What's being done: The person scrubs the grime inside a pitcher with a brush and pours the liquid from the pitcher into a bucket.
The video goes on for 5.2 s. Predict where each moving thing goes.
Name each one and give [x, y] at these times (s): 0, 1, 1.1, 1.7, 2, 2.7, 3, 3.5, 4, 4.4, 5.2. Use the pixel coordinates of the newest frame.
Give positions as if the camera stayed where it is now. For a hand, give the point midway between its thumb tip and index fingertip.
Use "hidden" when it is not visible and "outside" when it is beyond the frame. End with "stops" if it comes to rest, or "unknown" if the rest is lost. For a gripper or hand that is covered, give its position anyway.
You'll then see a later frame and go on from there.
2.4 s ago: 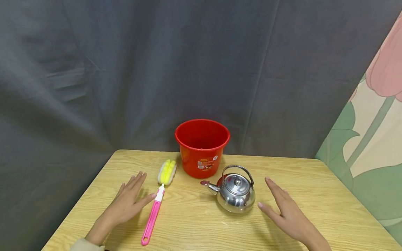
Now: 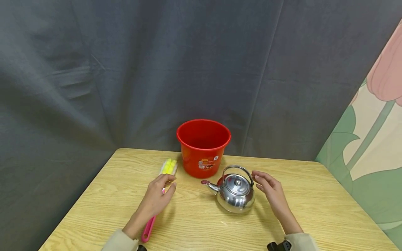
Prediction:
left hand: [180, 182] [193, 184] [196, 184] [209, 185] [216, 184] [231, 183] [236, 180] [244, 179] [247, 179] [247, 182] [247, 183]
right hand: [260, 174] [254, 170] stops

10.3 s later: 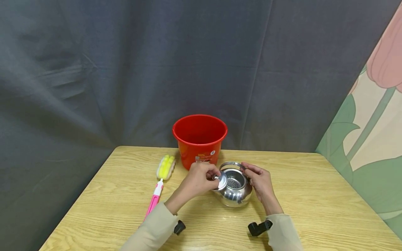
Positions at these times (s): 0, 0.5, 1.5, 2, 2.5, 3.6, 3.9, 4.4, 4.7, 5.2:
round steel teapot lid: [219, 181] [210, 185] [201, 200] [201, 205] [201, 207] [202, 210] stops
left hand: [223, 179] [214, 184] [208, 198] [208, 204] [207, 206] [206, 209] [207, 209] [206, 209] [207, 208] [214, 201]

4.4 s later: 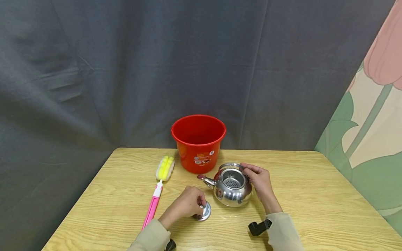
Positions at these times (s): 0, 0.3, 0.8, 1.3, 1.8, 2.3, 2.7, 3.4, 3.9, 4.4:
left hand: [206, 209] [207, 209] [214, 201] [226, 194] [231, 193] [237, 191] [241, 189] [244, 189] [243, 192] [244, 193]

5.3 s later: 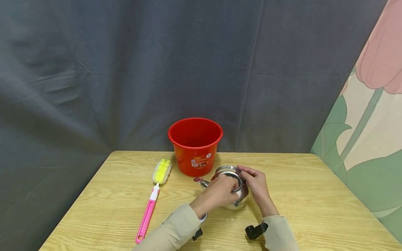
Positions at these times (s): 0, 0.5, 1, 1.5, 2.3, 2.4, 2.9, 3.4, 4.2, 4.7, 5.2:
left hand: [241, 195] [239, 191] [239, 191] [239, 190] [239, 190] [239, 190] [239, 189] [239, 188] [240, 185] stops

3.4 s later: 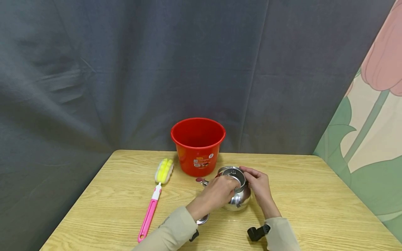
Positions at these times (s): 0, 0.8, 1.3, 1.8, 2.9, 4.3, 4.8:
steel tea strainer basket: [233, 179] [234, 178] [233, 177] [232, 176] [232, 175] [218, 174] [210, 175]
left hand: [242, 189] [243, 186] [242, 185] [240, 185] [240, 185] [228, 184] [219, 186]

